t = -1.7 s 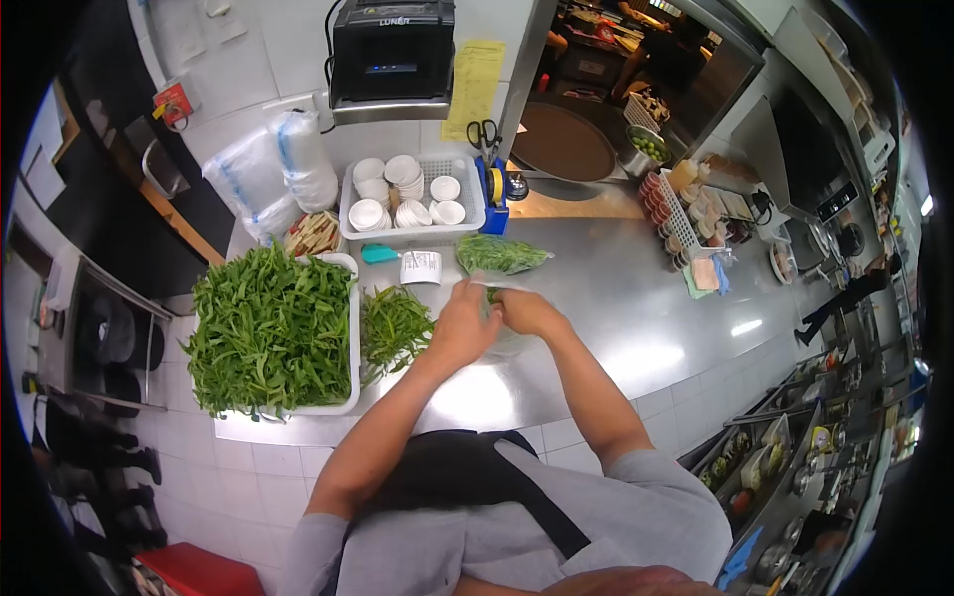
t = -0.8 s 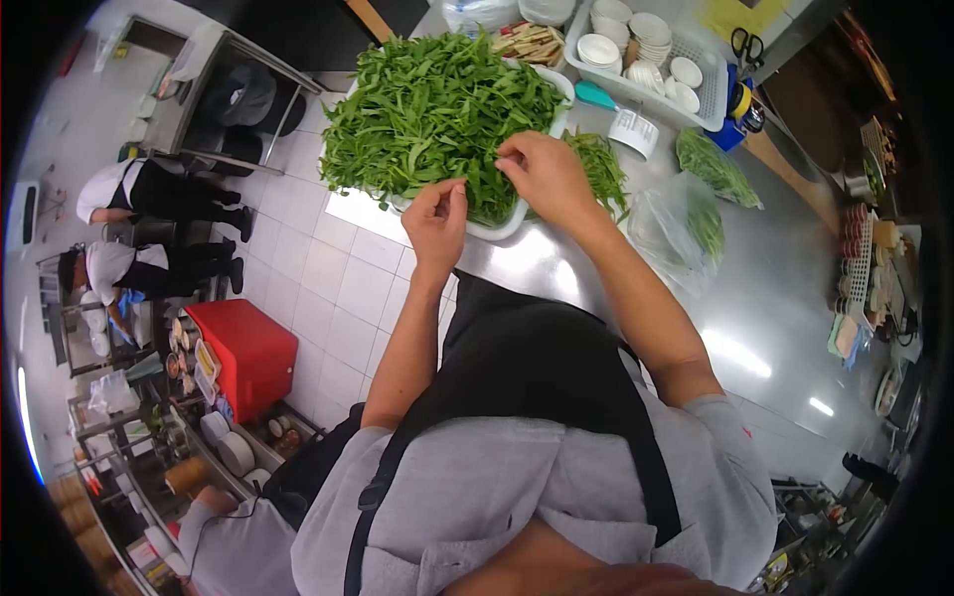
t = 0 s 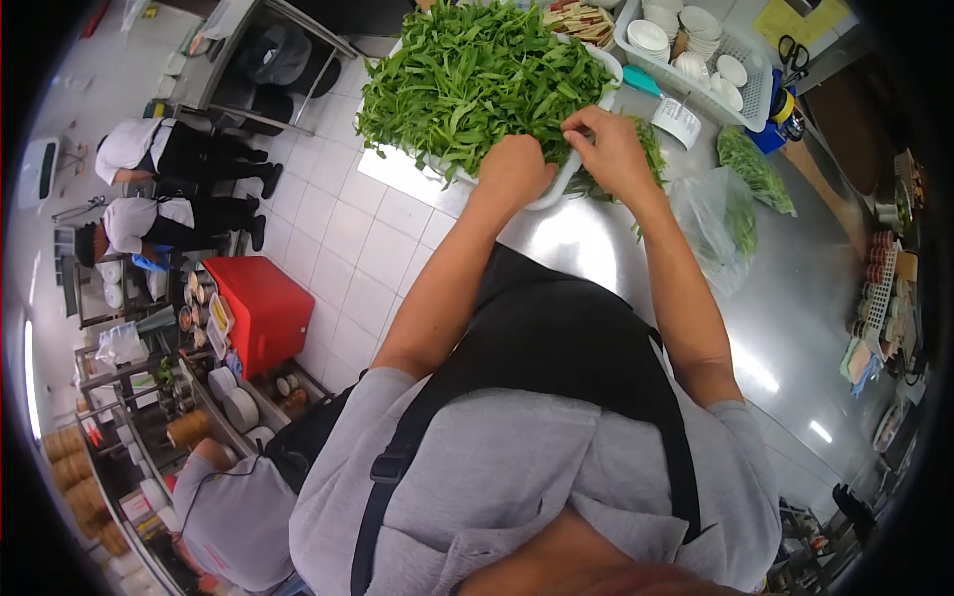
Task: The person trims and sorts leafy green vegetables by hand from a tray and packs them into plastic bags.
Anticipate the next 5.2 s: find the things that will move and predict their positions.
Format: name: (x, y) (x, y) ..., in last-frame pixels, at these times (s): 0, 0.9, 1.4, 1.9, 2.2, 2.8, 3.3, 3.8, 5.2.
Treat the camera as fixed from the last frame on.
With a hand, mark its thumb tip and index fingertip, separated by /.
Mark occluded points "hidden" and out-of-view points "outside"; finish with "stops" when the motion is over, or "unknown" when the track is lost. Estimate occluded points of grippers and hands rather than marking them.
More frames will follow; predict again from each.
bunch of leafy green stems: hidden (532, 125) (539, 120) (523, 115) (524, 113) (522, 113) (533, 111) (488, 106) (550, 120)
left hand: (543, 168)/(533, 165) (532, 122)/(537, 117) (530, 117)/(539, 112) (523, 116)/(530, 114) (527, 115)/(532, 113) (538, 116)/(540, 119) (523, 113)/(526, 113) (497, 107)/(487, 89) (544, 116)/(538, 118)
right hand: (571, 135)/(570, 127) (573, 125)/(567, 116) (572, 126)/(566, 109) (568, 120)/(565, 107) (569, 118)/(571, 101) (612, 116)/(625, 94) (587, 124)/(586, 124) (597, 120)/(590, 120) (594, 122)/(591, 118)

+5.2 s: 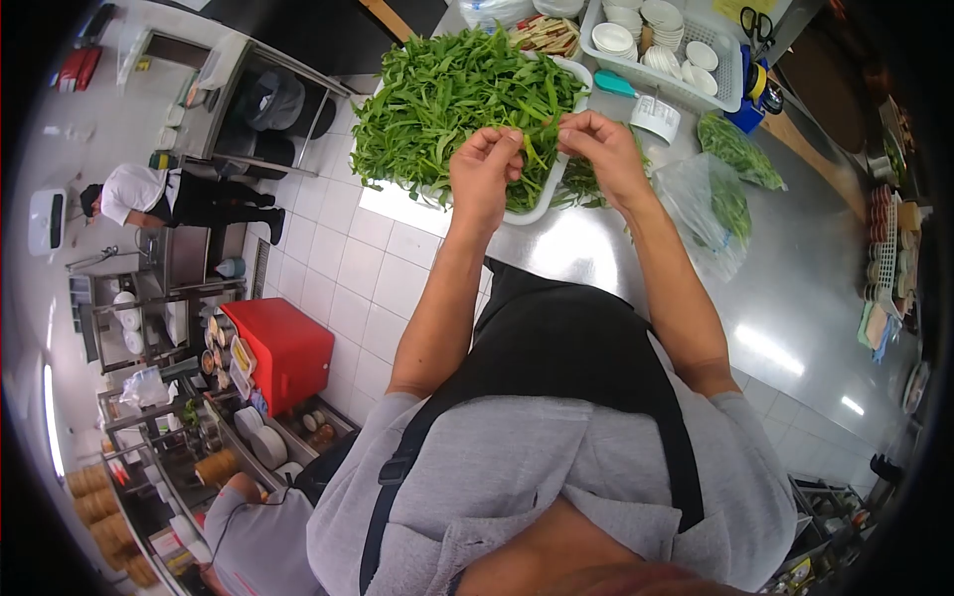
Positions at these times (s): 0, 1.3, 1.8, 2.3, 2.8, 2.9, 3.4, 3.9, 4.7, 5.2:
bunch of leafy green stems: (522, 137) (516, 145) (515, 144) (512, 141) (500, 142) (508, 143) (518, 144) (520, 132) (530, 131) (524, 140)
left hand: (515, 135)/(510, 137) (524, 145)/(526, 140) (521, 145)/(525, 139) (517, 145)/(522, 143) (494, 141)/(503, 134) (505, 144)/(513, 136) (502, 140)/(511, 137) (514, 129)/(519, 124) (512, 133)/(515, 129) (533, 139)/(545, 133)
right hand: (563, 132)/(560, 129) (540, 158)/(540, 153) (543, 153)/(540, 150) (557, 139)/(556, 140) (606, 121)/(598, 121) (605, 118)/(598, 117) (581, 94)/(569, 94) (557, 73)/(548, 74) (556, 148)/(554, 148) (564, 137)/(562, 134)

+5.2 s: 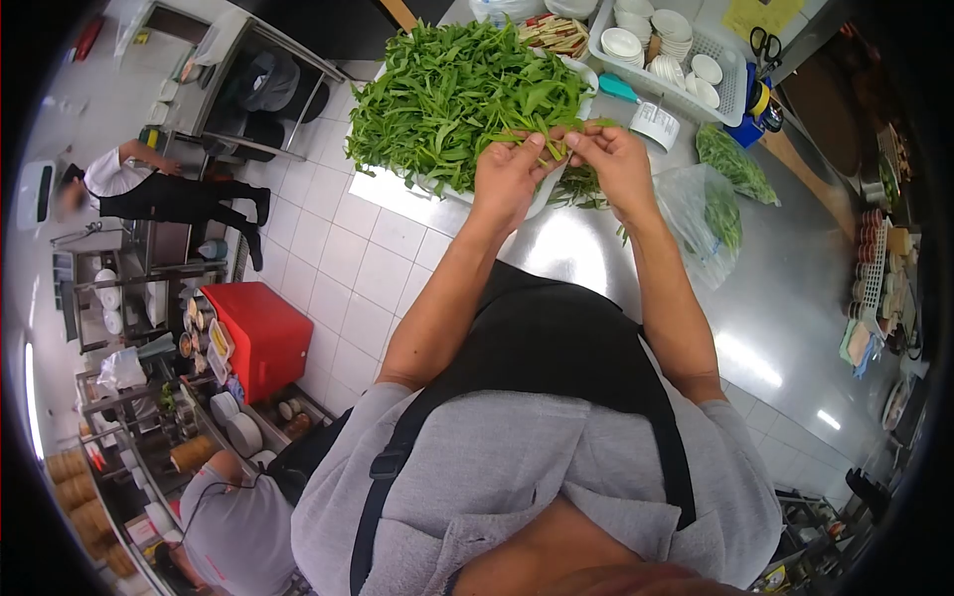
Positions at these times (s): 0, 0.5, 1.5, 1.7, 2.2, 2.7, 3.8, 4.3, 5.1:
open clear plastic bag of greens: (699, 223) (699, 223) (699, 223) (699, 223) (736, 227) (740, 217) (702, 216) stops
bunch of leafy green stems: (529, 136) (501, 131) (606, 155) (663, 194) (708, 204) (716, 200) hidden hidden hidden
left hand: (538, 135)/(551, 130) (503, 124)/(521, 120) (603, 172)/(604, 164) (627, 212)/(640, 193) (708, 175)/(703, 173) (756, 174)/(745, 182) (633, 118)/(634, 95) (492, 199)/(492, 187) (520, 157)/(521, 152)
right hand: (570, 135)/(567, 132) (588, 126)/(584, 123) (599, 162)/(585, 153) (657, 196)/(642, 191) (709, 226)/(719, 211) (709, 211)/(717, 208) (758, 255)/(756, 228) (558, 173)/(561, 149) (516, 123)/(517, 115)

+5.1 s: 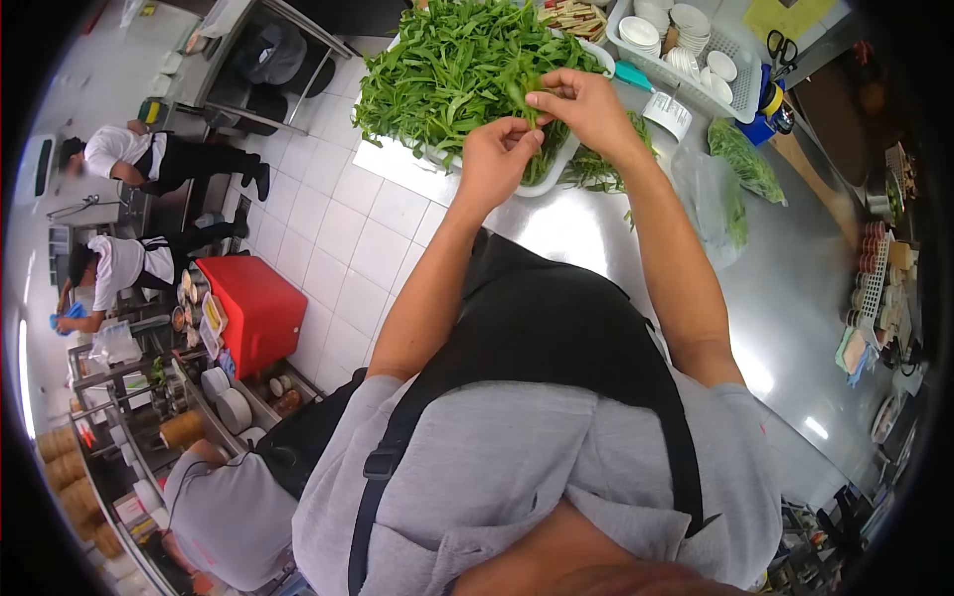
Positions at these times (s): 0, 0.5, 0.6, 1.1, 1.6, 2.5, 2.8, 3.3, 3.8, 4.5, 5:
bunch of leafy green stems: (523, 104) (431, 96) (432, 95) (489, 100) (490, 95) (525, 112) (523, 114) (530, 112) (443, 93) (425, 108) (493, 114)
left hand: (536, 131)/(535, 127) (438, 99)/(449, 93) (442, 105)/(451, 98) (489, 120)/(495, 100) (524, 91)/(543, 96) (544, 108)/(558, 102) (539, 109)/(546, 105) (539, 105)/(541, 107) (468, 90)/(479, 85) (457, 104)/(459, 121) (523, 113)/(542, 129)
right hand: (534, 97)/(535, 89) (548, 121)/(551, 105) (536, 137)/(542, 127) (584, 119)/(579, 114) (615, 91)/(606, 90) (567, 125)/(564, 120) (564, 122)/(560, 121) (570, 131)/(572, 124) (625, 141)/(627, 132) (558, 116)/(554, 114) (555, 114)/(548, 101)

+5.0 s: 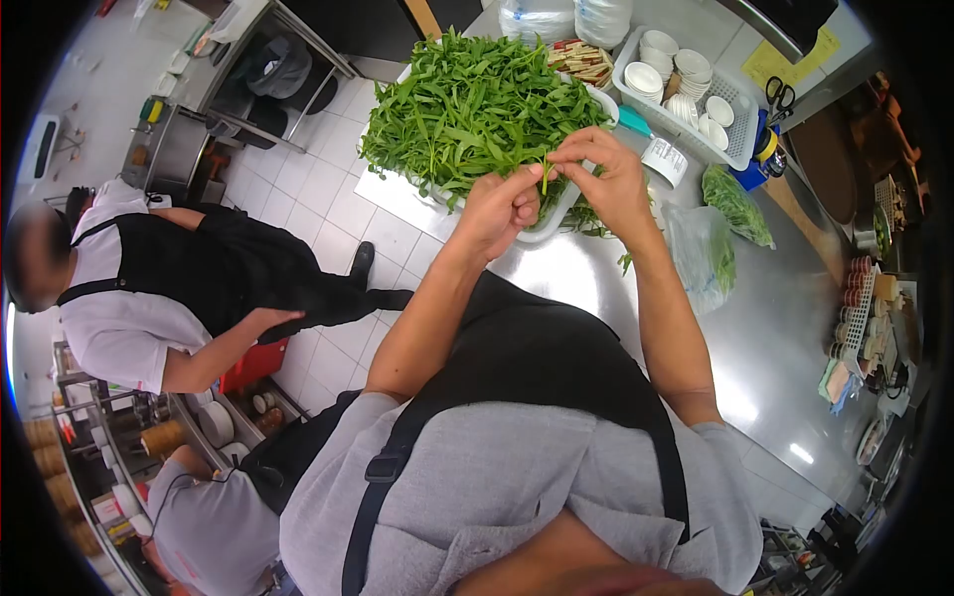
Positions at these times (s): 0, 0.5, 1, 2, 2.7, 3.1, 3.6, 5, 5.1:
bunch of leafy green stems: (504, 164) (501, 164) (492, 168) (424, 164) (431, 163) (429, 165) (434, 157) (513, 148) (518, 145)
left hand: (534, 165)/(549, 181) (538, 170)/(543, 167) (547, 179)/(546, 174) (443, 172)/(456, 162) (455, 166)/(464, 169) (456, 167)/(464, 173) (458, 155)/(469, 166) (551, 148)/(546, 147) (551, 153)/(546, 150)
right hand: (563, 168)/(558, 155) (554, 181)/(555, 177) (563, 176)/(567, 170) (581, 152)/(588, 132) (567, 172)/(566, 161) (578, 150)/(576, 148) (580, 132)/(581, 126) (582, 146)/(592, 109) (595, 133)/(604, 99)

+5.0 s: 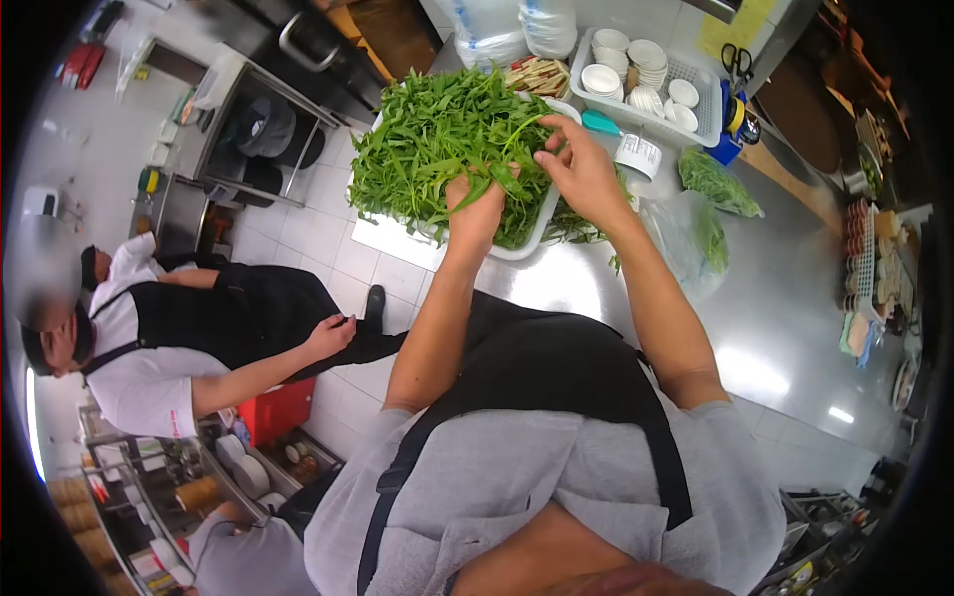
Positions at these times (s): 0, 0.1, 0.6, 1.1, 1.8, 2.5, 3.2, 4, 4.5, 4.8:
bunch of leafy green stems: (479, 174) (483, 170) (448, 165) (439, 164) (423, 169) (460, 166) (467, 172) (470, 170) (479, 175) (466, 175)
left hand: (513, 167)/(509, 167) (514, 172)/(510, 170) (476, 163)/(486, 162) (440, 162)/(461, 163) (446, 161)/(461, 169) (496, 168)/(491, 160) (502, 172)/(500, 169) (497, 168)/(496, 165) (494, 174)/(497, 166) (460, 174)/(470, 168)
right hand: (542, 159)/(545, 122) (550, 144)/(552, 110) (558, 134)/(542, 143) (558, 169)/(543, 165) (534, 126)/(527, 134) (521, 144)/(519, 148) (524, 159)/(533, 161) (596, 164)/(599, 173) (540, 190)/(540, 189) (555, 177)/(558, 184)

